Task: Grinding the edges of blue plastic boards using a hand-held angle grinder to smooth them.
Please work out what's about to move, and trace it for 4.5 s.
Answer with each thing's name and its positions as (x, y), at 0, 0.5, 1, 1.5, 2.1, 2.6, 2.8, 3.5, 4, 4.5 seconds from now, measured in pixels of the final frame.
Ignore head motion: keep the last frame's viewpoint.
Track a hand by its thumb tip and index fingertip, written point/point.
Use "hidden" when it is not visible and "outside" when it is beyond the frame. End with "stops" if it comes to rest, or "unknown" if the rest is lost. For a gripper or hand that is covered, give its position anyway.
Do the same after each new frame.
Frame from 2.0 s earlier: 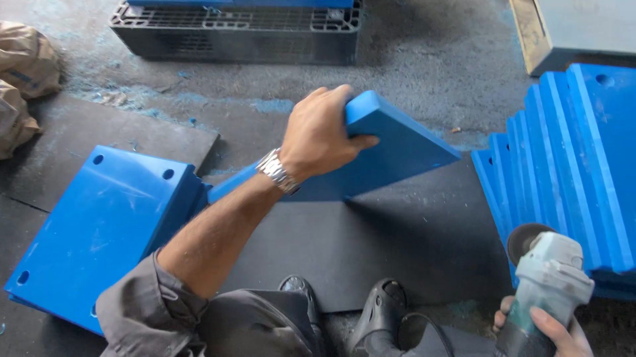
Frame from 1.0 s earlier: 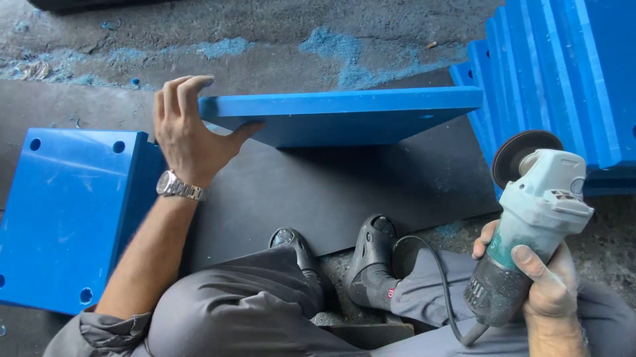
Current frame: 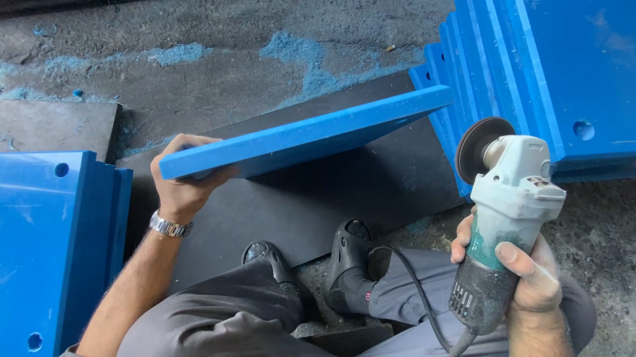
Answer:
blue plastic board: (308, 139) (319, 148) (311, 156) (309, 159) (310, 159) (314, 154) (324, 150) (326, 155) (321, 159) (327, 158)
hand-held angle grinder: (502, 228) (512, 196) (453, 201) (418, 215) (477, 203) (455, 209) (398, 219) (321, 236) (331, 244) (295, 254)
left hand: (233, 169)/(216, 151) (244, 184)/(225, 166) (245, 187)/(223, 173) (246, 188)/(223, 174) (247, 187)/(223, 174) (250, 185)/(226, 171) (256, 183)/(229, 167) (255, 186)/(228, 171) (255, 189)/(230, 174) (254, 191)/(229, 173)
right hand: (495, 245)/(476, 200) (503, 200)/(486, 171) (439, 217)/(430, 186) (403, 233)/(394, 203) (472, 202)/(461, 181) (439, 217)/(429, 192) (385, 235)/(385, 198) (293, 265)/(305, 225) (309, 266)/(319, 222) (273, 283)/(285, 241)

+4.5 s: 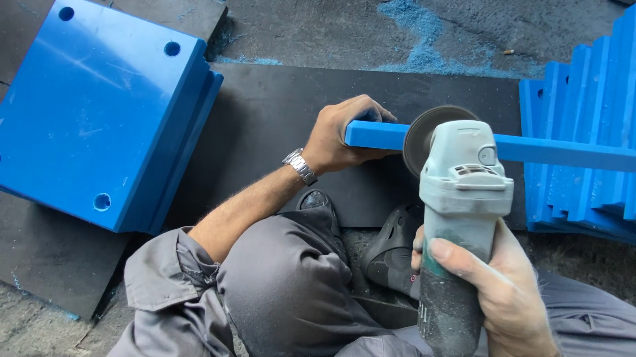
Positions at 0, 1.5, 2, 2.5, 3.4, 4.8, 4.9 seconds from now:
blue plastic board: (500, 148) (495, 149) (475, 146) (481, 136) (452, 72) (506, 85) (491, 85)
hand-held angle grinder: (459, 228) (613, 272) (535, 256) outside (521, 196) (492, 164) (492, 164)
left hand: (391, 152)/(378, 125) (398, 154)/(385, 128) (401, 150)/(388, 129) (411, 144)/(404, 117) (384, 63)/(383, 25) (417, 87)/(402, 40) (387, 83)/(369, 29)
right hand: (437, 247)/(434, 211) (635, 264)/(571, 238) (583, 261)/(530, 229) outside (501, 222)/(539, 199) (607, 96)/(597, 89) (596, 97)/(591, 99)

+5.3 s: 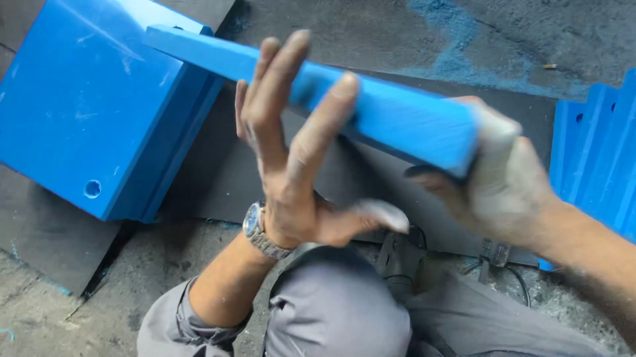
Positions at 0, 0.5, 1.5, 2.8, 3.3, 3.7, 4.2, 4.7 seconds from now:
blue plastic board: (333, 102) (285, 171) (260, 150) (120, 103) (135, 98) stops
left hand: (404, 227)/(352, 84) (159, 232)/(122, 235) (112, 300)/(94, 288) (131, 212)/(98, 227) (258, 159)/(252, 150) (414, 164)/(417, 154) (529, 228)/(534, 206) (530, 232)/(510, 206)
right hand: (410, 176)/(455, 107) (396, 176)/(408, 189) (350, 130)/(372, 134) (253, 137)/(261, 124) (306, 165)/(309, 152) (333, 128)/(336, 117) (564, 301)/(604, 222) outside

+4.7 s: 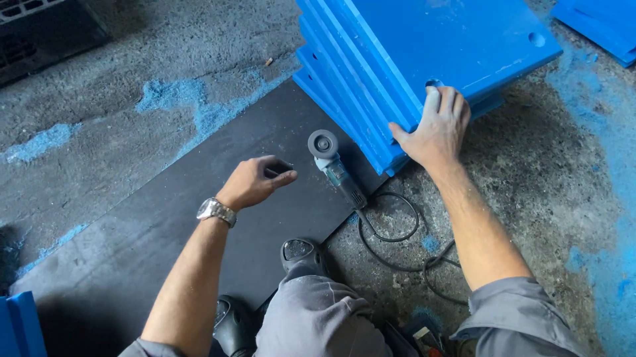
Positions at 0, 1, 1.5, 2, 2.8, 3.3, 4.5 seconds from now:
blue plastic board: (452, 35) (397, 61) (365, 76) (206, 144) (202, 159) (200, 147) (199, 135)
left hand: (295, 179)/(284, 173) (252, 70)/(281, 63) (195, 43)/(248, 38) (22, 245)/(27, 226) (112, 157)/(71, 149) (227, 170)/(203, 149) (227, 161)/(195, 157)

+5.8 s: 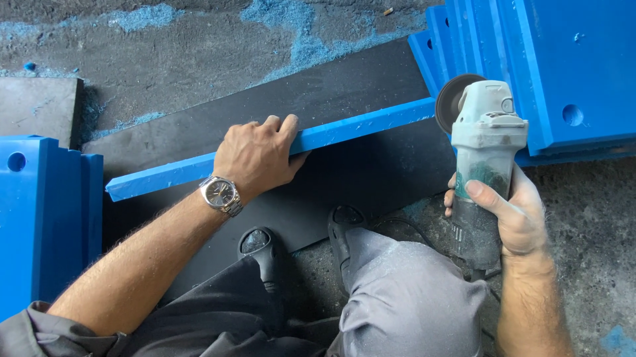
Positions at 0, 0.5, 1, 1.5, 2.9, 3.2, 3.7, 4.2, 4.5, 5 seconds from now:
blue plastic board: (293, 142) (294, 143) (290, 143) (283, 141) (275, 138) (280, 139) (274, 137) (285, 131) (275, 135) (258, 134)
hand-held angle grinder: (483, 174) (484, 174) (476, 169) (497, 173) (402, 191) (419, 184) (396, 192) (305, 201) (315, 204) (263, 215)
left hand: (308, 158)/(285, 127) (309, 156)/(290, 118) (307, 156)/(285, 126) (307, 152)/(286, 125) (264, 158)/(229, 138) (266, 159)/(234, 136) (238, 163)/(206, 142) (215, 165)/(174, 144) (184, 169)/(131, 154) (175, 170)/(139, 153)
right hand: (471, 185)/(468, 157) (469, 189)/(467, 161) (466, 184)/(458, 158) (491, 188)/(478, 163) (398, 202)/(398, 173) (418, 187)/(417, 164) (398, 194)/(399, 170) (307, 213)/(315, 182) (329, 206)/(336, 176) (289, 217)/(299, 188)

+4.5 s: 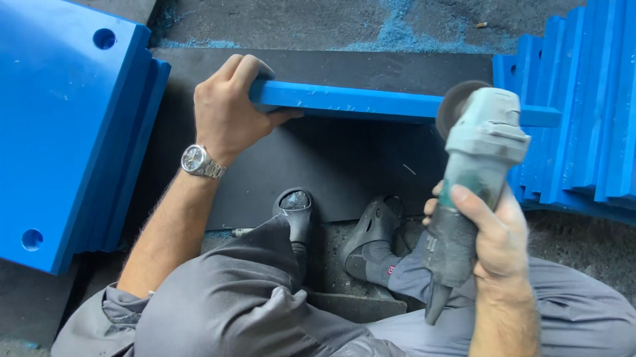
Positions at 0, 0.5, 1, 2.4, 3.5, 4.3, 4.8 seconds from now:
blue plastic board: (402, 107) (387, 101) (382, 102) (377, 101) (384, 107) (392, 119) (386, 127)
hand-held angle grinder: (472, 180) (438, 173) (399, 169) (336, 170) (278, 169) (273, 192) (517, 208)
left hand: (298, 112)/(263, 80) (288, 110)/(263, 83) (282, 109)/(257, 80) (277, 111)/(251, 78) (279, 109)/(254, 84) (284, 123)/(259, 95) (288, 125)/(271, 100)
right hand: (458, 189)/(458, 165) (419, 187)/(421, 165) (377, 185)/(388, 157) (310, 188)/(328, 157) (255, 193)/(281, 161) (256, 196)/(265, 178) (522, 204)/(497, 194)

